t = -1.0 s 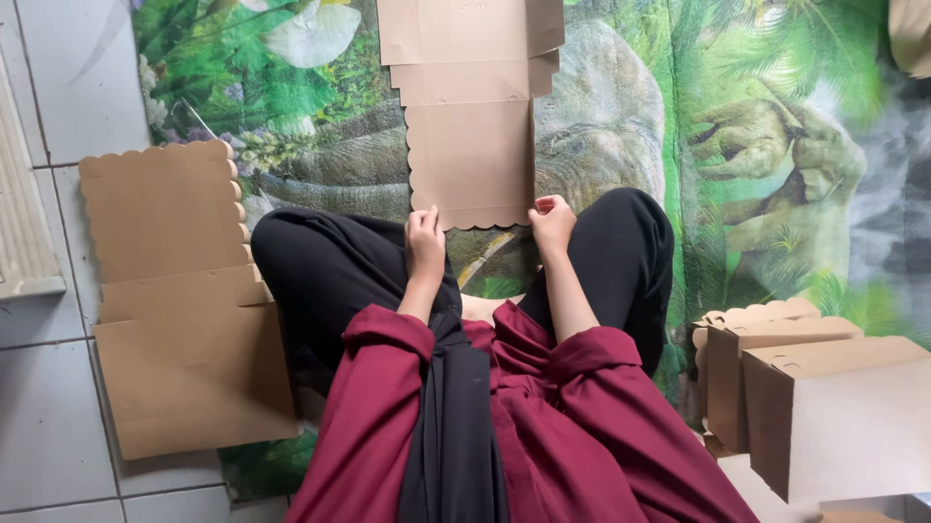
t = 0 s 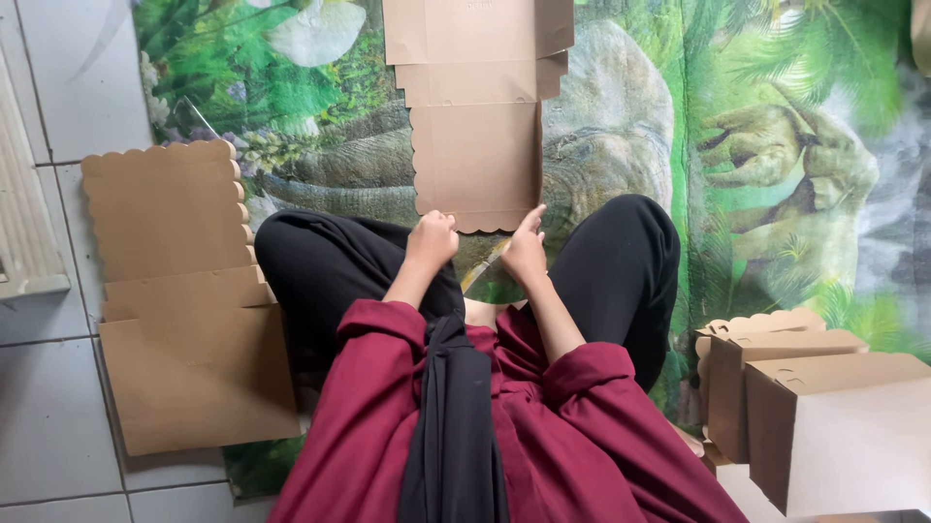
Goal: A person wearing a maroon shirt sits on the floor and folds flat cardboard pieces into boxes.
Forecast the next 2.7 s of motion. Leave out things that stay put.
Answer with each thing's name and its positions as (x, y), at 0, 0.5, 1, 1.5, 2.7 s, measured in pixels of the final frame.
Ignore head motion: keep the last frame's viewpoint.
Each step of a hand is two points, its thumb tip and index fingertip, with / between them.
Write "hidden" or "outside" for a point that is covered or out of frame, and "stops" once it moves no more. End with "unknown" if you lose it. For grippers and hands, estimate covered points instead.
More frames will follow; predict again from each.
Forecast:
left hand: (453, 226)/(452, 226) (414, 211)/(406, 195) (436, 220)/(444, 198) (486, 238)/(490, 208) (490, 200)/(477, 196)
right hand: (515, 251)/(543, 208) (460, 239)/(467, 224) (472, 226)/(467, 201) (527, 227)/(516, 206) (519, 199)/(520, 179)

